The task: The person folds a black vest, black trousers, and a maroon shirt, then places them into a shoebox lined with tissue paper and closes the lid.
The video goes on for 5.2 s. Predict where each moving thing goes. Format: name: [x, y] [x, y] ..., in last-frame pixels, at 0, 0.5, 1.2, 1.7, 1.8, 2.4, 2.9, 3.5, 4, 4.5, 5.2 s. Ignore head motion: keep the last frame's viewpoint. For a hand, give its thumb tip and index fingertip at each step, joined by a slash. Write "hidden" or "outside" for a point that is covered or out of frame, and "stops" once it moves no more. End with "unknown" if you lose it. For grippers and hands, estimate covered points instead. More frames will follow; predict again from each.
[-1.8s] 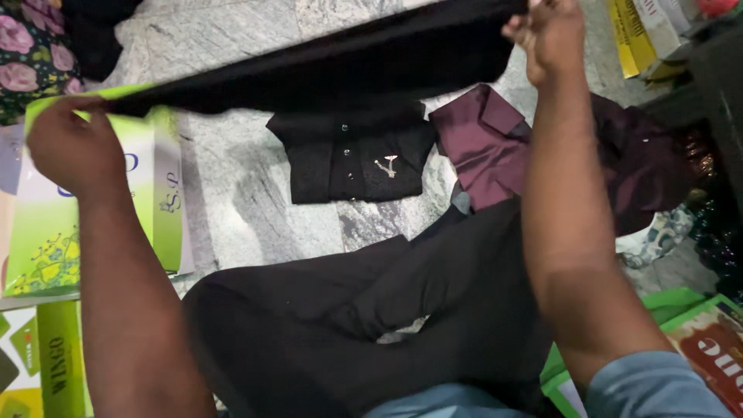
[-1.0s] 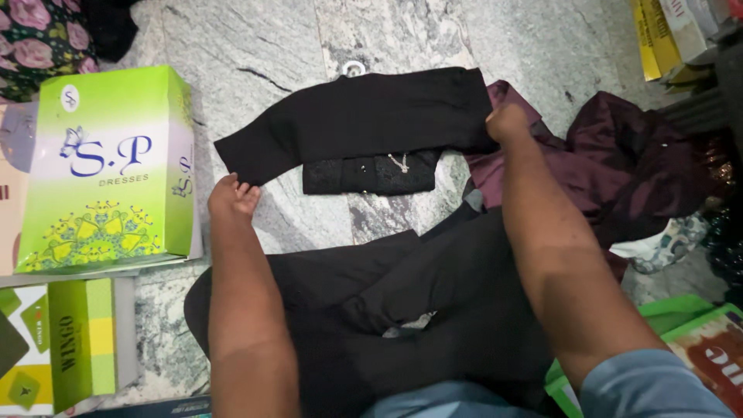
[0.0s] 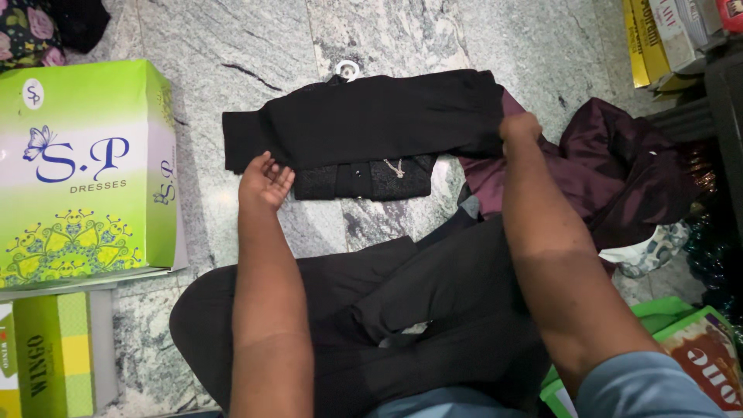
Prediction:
black trousers: [366, 120] [371, 115] [395, 123] [351, 143] [349, 152] [350, 157] [416, 120] [406, 127] [410, 127] [398, 125] [380, 126]
left hand: [266, 155]/[270, 160] [217, 150]/[222, 140] [200, 183]/[192, 183] [203, 161]/[191, 162] [203, 161]/[191, 163] [208, 160]/[212, 157] [356, 102]/[339, 92] [337, 161]/[318, 160] [304, 161]/[301, 168] [287, 153]/[289, 167] [231, 159]/[247, 159]
right hand: [508, 124]/[514, 125] [525, 97]/[518, 96] [555, 70]/[565, 78] [462, 89]/[479, 65] [425, 114]/[424, 100] [380, 147]/[382, 118] [395, 114]/[387, 130] [383, 152]/[388, 145] [372, 155]/[376, 148] [365, 143]/[366, 148] [268, 143]/[270, 136]

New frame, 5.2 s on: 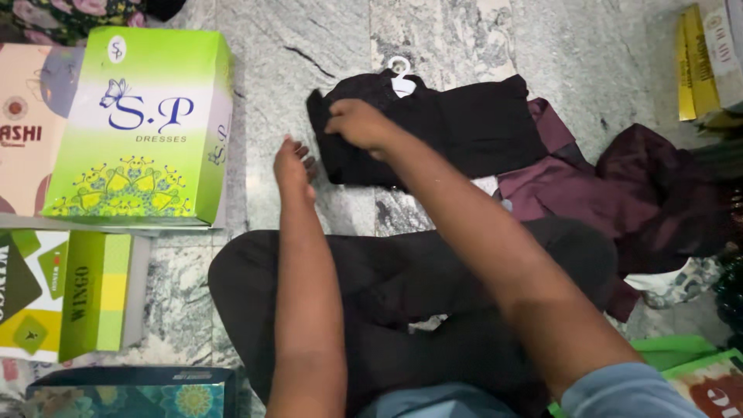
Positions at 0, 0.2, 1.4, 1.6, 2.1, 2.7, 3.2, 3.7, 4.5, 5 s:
black trousers: [435, 130] [447, 129] [469, 138] [469, 139] [462, 137] [518, 118] [498, 119] [503, 125] [638, 100] [632, 91]
black buttoned shirt on white hanger: [374, 91] [374, 91] [374, 91] [374, 91] [374, 91] [374, 91] [374, 91] [374, 91] [418, 149] [426, 145]
left hand: [286, 141]/[299, 144] [327, 138]/[327, 147] [358, 157]/[350, 154] [354, 158]/[347, 152] [334, 150]/[324, 144] [474, 147]/[465, 125] [464, 154]/[449, 119] [432, 152]/[417, 122] [368, 159]/[350, 168] [386, 164]/[381, 151]
right hand: [329, 130]/[329, 124] [402, 133]/[400, 124] [389, 173]/[395, 139] [369, 197]/[367, 155] [409, 157]/[401, 160] [493, 114]/[487, 114] [496, 106]/[496, 117] [498, 120]/[494, 127] [612, 84]/[614, 64] [593, 82]/[598, 61]

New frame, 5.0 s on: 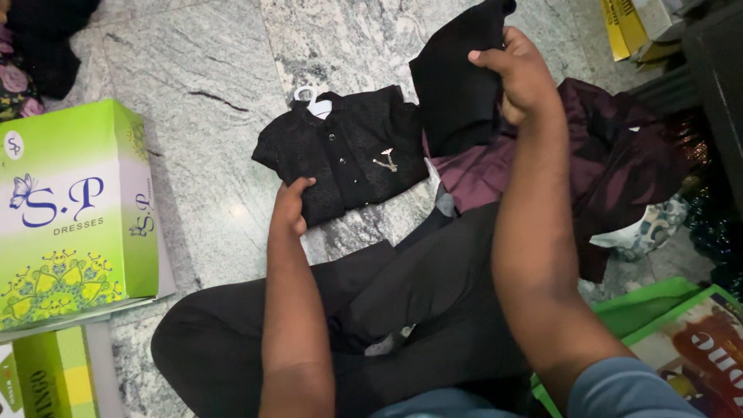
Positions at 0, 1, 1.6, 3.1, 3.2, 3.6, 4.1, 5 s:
black trousers: [459, 84] [340, 173] stops
black buttoned shirt on white hanger: [342, 153] [125, 118] [308, 144] [270, 2] [286, 47] [309, 151] [309, 132] [312, 114]
left hand: [311, 181]/[307, 166] [121, 157]/[100, 116] [263, 152]/[252, 125] [99, 35]/[69, 0] [153, 116]/[135, 83] [266, 224]/[270, 216] [239, 114]/[228, 120] [242, 71]/[243, 70]
right hand: [474, 57]/[477, 34] [384, 125]/[391, 123] [354, 130]/[351, 99] unknown

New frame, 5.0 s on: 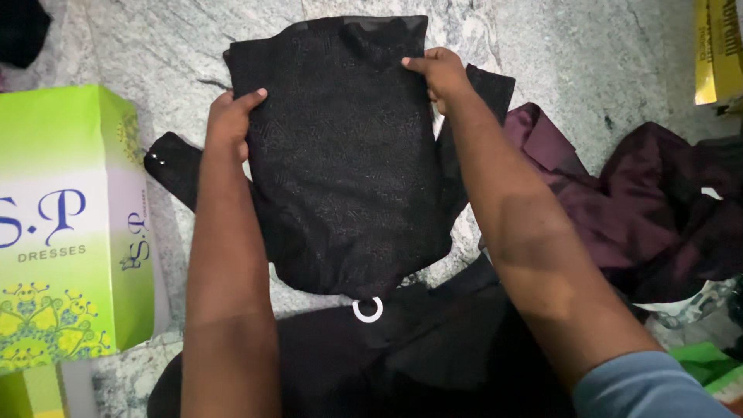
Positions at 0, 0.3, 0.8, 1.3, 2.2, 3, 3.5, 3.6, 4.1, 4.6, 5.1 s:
black buttoned shirt on white hanger: [342, 157] [345, 163] [348, 225] [351, 213] [337, 231] [348, 219] [358, 224] [359, 224] [374, 227] [362, 218] [360, 218]
left hand: [261, 94]/[261, 90] [251, 90]/[255, 72] [247, 226]/[260, 222] [265, 240]/[284, 225] [231, 202]/[213, 210] [209, 209]/[180, 188] [348, 254]/[352, 230] [351, 251]/[355, 223] [356, 239]/[351, 215] [344, 228]/[339, 206] [391, 259]/[391, 227]
right hand: [406, 63]/[417, 61] [414, 62]/[413, 53] [473, 174]/[441, 179] [464, 188]/[438, 190] [341, 263]/[325, 233] [396, 156]/[391, 150] [355, 170]/[354, 154] [345, 182]/[343, 165] [339, 215]/[333, 186] [361, 226]/[341, 204] [345, 293]/[341, 266]

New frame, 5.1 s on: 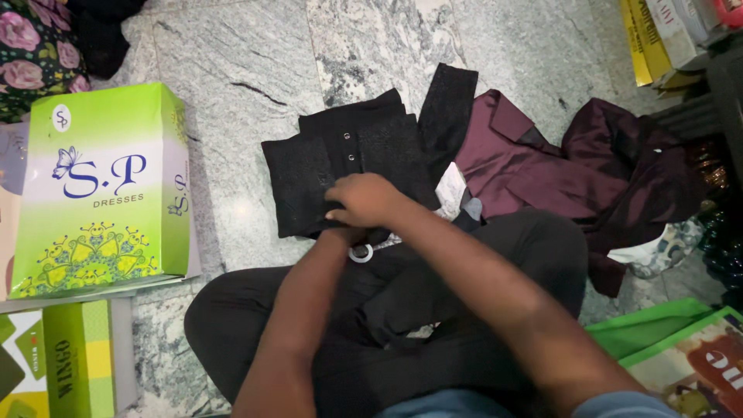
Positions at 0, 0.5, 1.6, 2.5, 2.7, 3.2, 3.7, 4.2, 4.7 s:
black buttoned shirt on white hanger: [348, 168] [333, 134] [340, 134] [342, 136] [332, 138] [332, 144] [334, 136] [331, 148] [340, 144]
left hand: [379, 214]/[378, 186] [360, 163]/[341, 137] [350, 113]/[342, 89] [323, 76]/[313, 63] [319, 70]/[311, 58] [359, 97]/[370, 76] [401, 161]/[428, 143] [270, 149]/[249, 146] [273, 161]/[271, 164]
right hand: [333, 223]/[331, 203] [410, 153]/[406, 138] [446, 92]/[440, 88] [413, 100]/[412, 98] [364, 165]/[343, 145] [342, 156]/[331, 132] [348, 163]/[339, 141] [408, 171]/[407, 160] [398, 134]/[412, 128]

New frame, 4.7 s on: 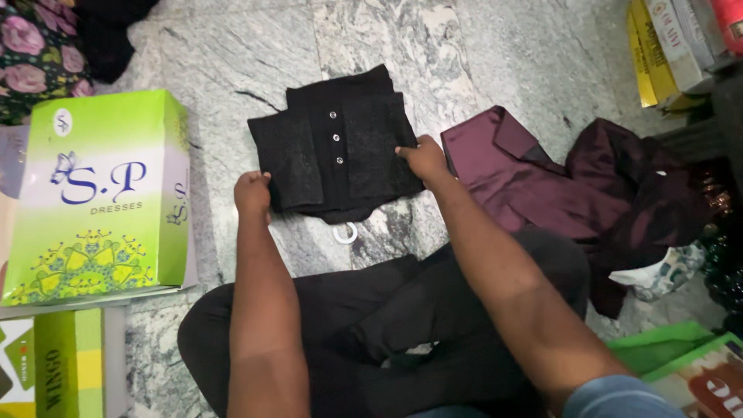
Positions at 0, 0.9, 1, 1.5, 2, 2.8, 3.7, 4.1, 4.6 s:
black trousers: [339, 88] [386, 65] [404, 49] [380, 39] stops
black buttoned shirt on white hanger: [337, 157] [395, 125] [405, 111] [430, 87] stops
green S.P Dresses box lid: [93, 195] [93, 195] [93, 195] [93, 195] [123, 189] [242, 116] [210, 118] [135, 154] [151, 162]
white box base: hidden hidden hidden hidden [111, 340] [251, 241] [291, 188] [291, 188] [273, 139]
left hand: [268, 174]/[265, 176] [304, 163]/[293, 151] [301, 165]/[292, 156] [136, 223]/[135, 214] [53, 282]/[24, 295] [204, 218]/[189, 215] [162, 189]/[160, 177] [133, 228]/[86, 224] [129, 257]/[106, 245]
right hand: [397, 151]/[411, 145] [449, 126]/[451, 125] [451, 124]/[458, 123] [207, 213]/[236, 180] [146, 234]/[180, 223] [304, 146]/[306, 149] [260, 168]/[258, 102] [261, 248]/[247, 213] [333, 206]/[316, 196]

